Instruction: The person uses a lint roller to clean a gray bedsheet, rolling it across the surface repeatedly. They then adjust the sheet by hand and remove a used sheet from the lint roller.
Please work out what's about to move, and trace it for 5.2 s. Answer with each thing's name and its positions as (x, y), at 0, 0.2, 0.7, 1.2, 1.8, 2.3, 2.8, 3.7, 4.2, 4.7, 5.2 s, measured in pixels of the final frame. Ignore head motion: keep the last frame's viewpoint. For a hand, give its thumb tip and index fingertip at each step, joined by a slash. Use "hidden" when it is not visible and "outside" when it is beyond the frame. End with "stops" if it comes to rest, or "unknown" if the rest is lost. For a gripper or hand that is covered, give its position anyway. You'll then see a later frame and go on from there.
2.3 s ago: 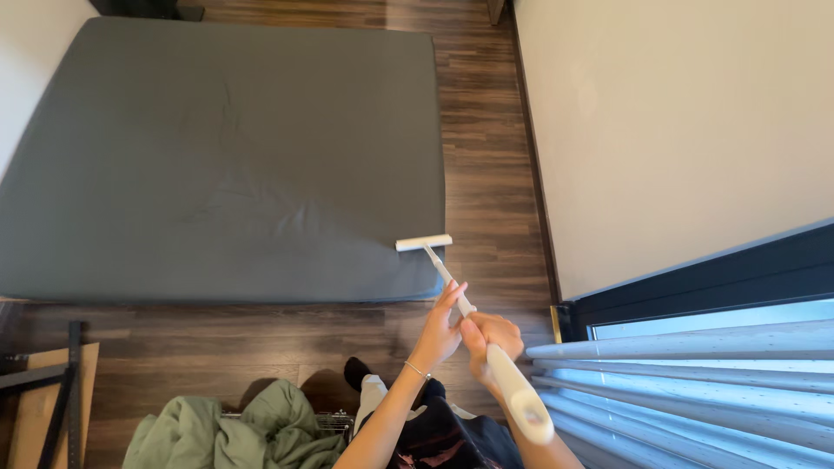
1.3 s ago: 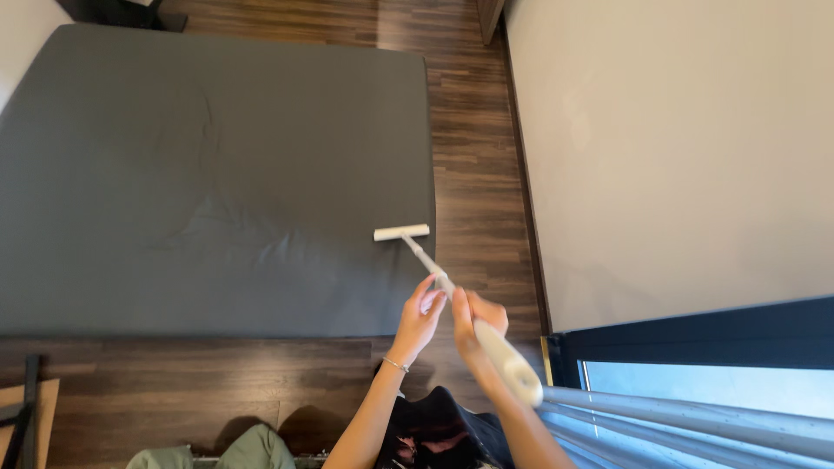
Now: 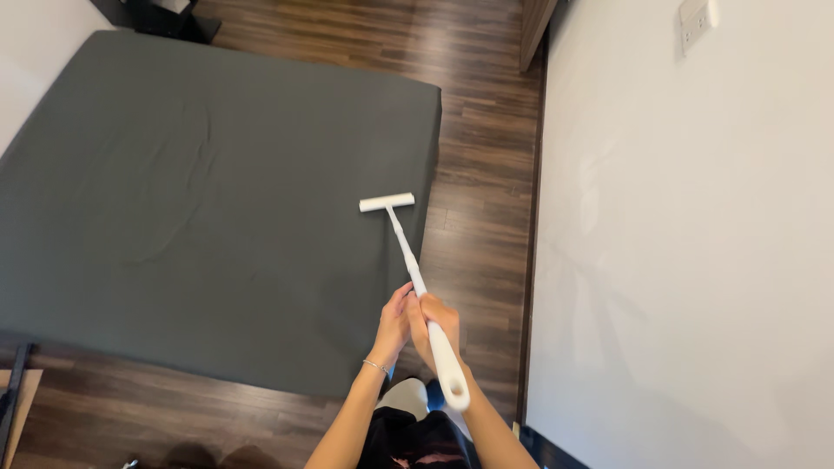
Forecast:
white long-handled lint roller: (420, 285) (437, 248) (469, 139) (466, 69) (485, 28) (482, 22) (474, 29) (462, 23) (461, 25) (453, 21) (452, 27)
left hand: (416, 296)/(417, 282) (425, 270)/(426, 259) (469, 182)/(464, 178) (444, 136)/(443, 139) (439, 123)/(437, 128) (432, 119)/(429, 122) stops
right hand: (410, 300)/(420, 320) (428, 266)/(443, 283) (488, 143)/(493, 164) (483, 67)/(487, 84) (494, 24)/(504, 37) (492, 15)/(506, 31) (479, 25)/(498, 38) (467, 19)/(487, 31) (470, 15)/(484, 32) (458, 13)/(473, 28) (458, 23)/(474, 36)

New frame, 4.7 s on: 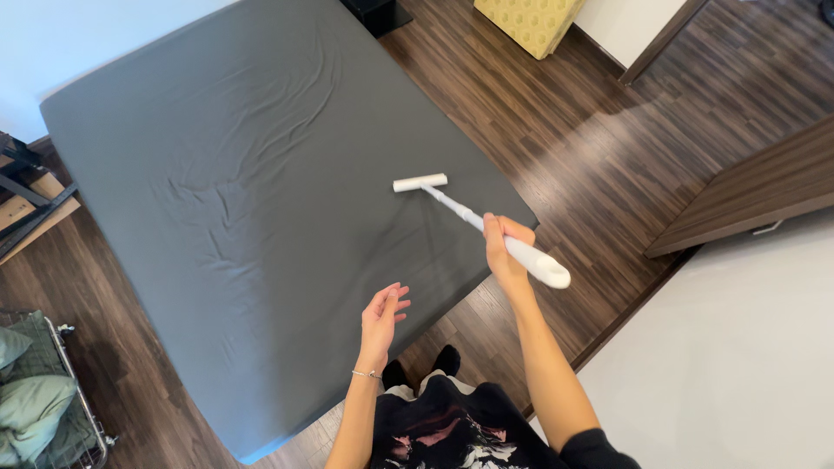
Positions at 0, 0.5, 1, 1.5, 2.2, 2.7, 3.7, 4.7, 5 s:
white long-handled lint roller: (476, 221) (472, 225) (550, 258) (600, 295) (566, 283) (566, 259) (653, 184) (608, 34) (610, 30)
left hand: (392, 292)/(399, 284) (391, 290)/(398, 282) (394, 290)/(401, 281) (420, 287)/(428, 281) (422, 295)/(430, 288) (464, 301)/(472, 297) (598, 203)/(579, 204) (565, 80)/(561, 87) (587, 32)/(592, 56)
right hand: (488, 217)/(493, 245) (483, 225)/(490, 252) (620, 247)/(609, 272) (672, 302)/(654, 325) (590, 289)/(573, 310) (582, 276)/(581, 305) (668, 195)/(681, 221) (621, 44)/(637, 54) (649, 10)/(666, 20)

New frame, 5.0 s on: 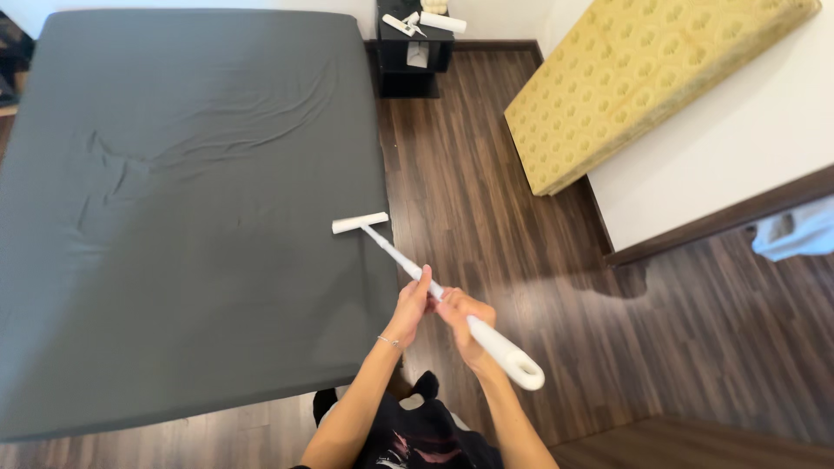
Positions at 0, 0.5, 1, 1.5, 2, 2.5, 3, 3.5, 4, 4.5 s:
white long-handled lint roller: (431, 287) (445, 256) (424, 163) (417, 102) (430, 49) (435, 57) outside outside outside outside
left hand: (427, 265)/(437, 288) (447, 254)/(446, 263) (416, 198)/(422, 199) (387, 174)/(390, 174) (402, 130)/(403, 132) (432, 78)/(441, 90) (420, 64)/(428, 73) (412, 47)/(413, 55) (403, 43)/(409, 49) (397, 39)/(403, 46)
right hand: (444, 308)/(461, 330) (491, 311)/(509, 321) (444, 205)/(461, 214) (445, 124)/(465, 132) (448, 66)/(467, 77) (452, 66)/(471, 71) (434, 23)/(453, 27) outside outside outside

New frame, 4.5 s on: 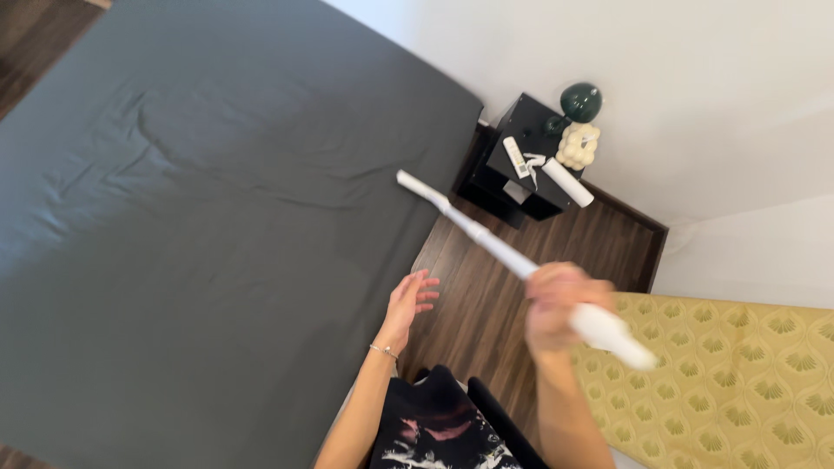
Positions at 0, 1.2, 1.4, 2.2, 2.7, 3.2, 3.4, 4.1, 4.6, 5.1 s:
white long-handled lint roller: (511, 258) (537, 112) (511, 137) (450, 139) (444, 167) (395, 64) (390, 32) (342, 12) (336, 29) (375, 122)
left hand: (417, 274)/(428, 271) (417, 230)/(423, 227) (416, 225)/(422, 223) (360, 256)/(372, 249) (343, 264)/(355, 256) (338, 216)/(348, 215) (346, 166)/(353, 164) (352, 153)/(356, 153) (349, 182)/(355, 181) (352, 267)/(354, 255)
right hand: (572, 287)/(563, 297) (601, 123)/(597, 143) (571, 136)/(580, 154) (480, 126)/(498, 152) (486, 158)/(498, 185) (436, 47)/(448, 69) (437, 14)/(444, 40) (365, 20)/(383, 40) (355, 38)/(376, 56) (367, 124)/(406, 141)

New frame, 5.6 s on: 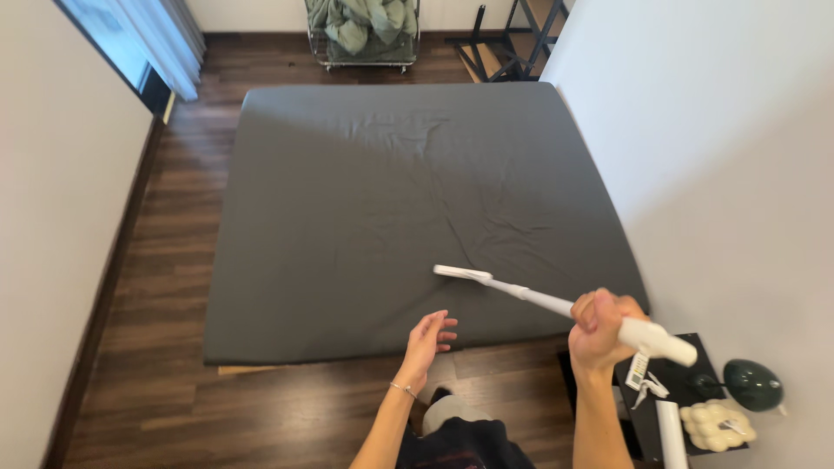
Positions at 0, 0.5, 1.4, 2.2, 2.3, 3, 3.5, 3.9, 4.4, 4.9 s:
white long-handled lint roller: (547, 302) (454, 376) (413, 380) (172, 377) (174, 352) (183, 211) (135, 155) (126, 97) (137, 16) outside
left hand: (439, 314)/(448, 313) (438, 392)/(447, 384) (305, 442)/(315, 431) outside/(135, 465) outside/(133, 455) (66, 329)/(90, 321) (25, 235)/(52, 235) (30, 165)/(55, 168) (35, 68)/(58, 77) outside/(106, 0)
right hand: (605, 299)/(610, 328) (477, 385)/(492, 413) (446, 357)/(450, 392) (195, 352)/(199, 387) (192, 330)/(195, 364) (192, 212)/(189, 229) (143, 154)/(139, 173) (131, 96)/(129, 114) (139, 16)/(136, 32) outside/(156, 6)

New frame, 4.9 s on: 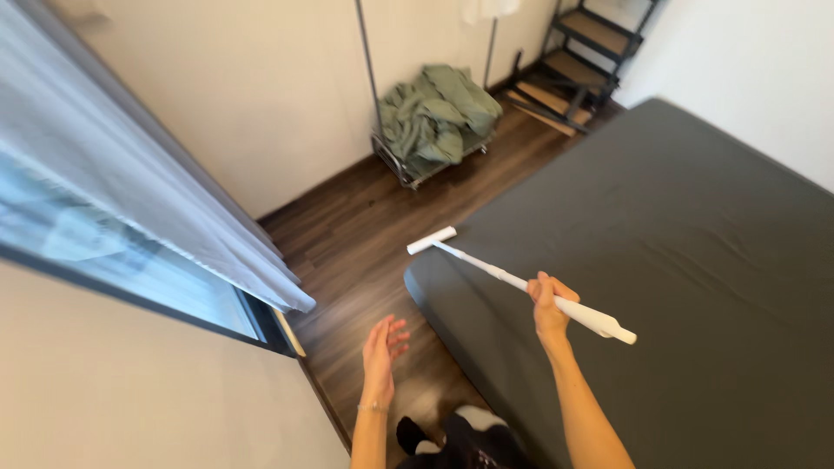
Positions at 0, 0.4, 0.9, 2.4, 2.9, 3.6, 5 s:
white long-handled lint roller: (519, 283) (500, 243) (501, 174) (486, 89) (554, 52) (645, 17) outside
left hand: (385, 325)/(394, 317) (386, 256)/(400, 258) (386, 184)/(401, 189) (479, 93)/(488, 121) (554, 65)/(557, 78) (604, 38)/(605, 48) (700, 31)/(686, 54)
right hand: (541, 275)/(545, 301) (536, 231)/(527, 257) (549, 173)/(527, 198) (481, 68)/(474, 76) (553, 32)/(546, 41) (648, 19)/(634, 27) outside/(715, 2)

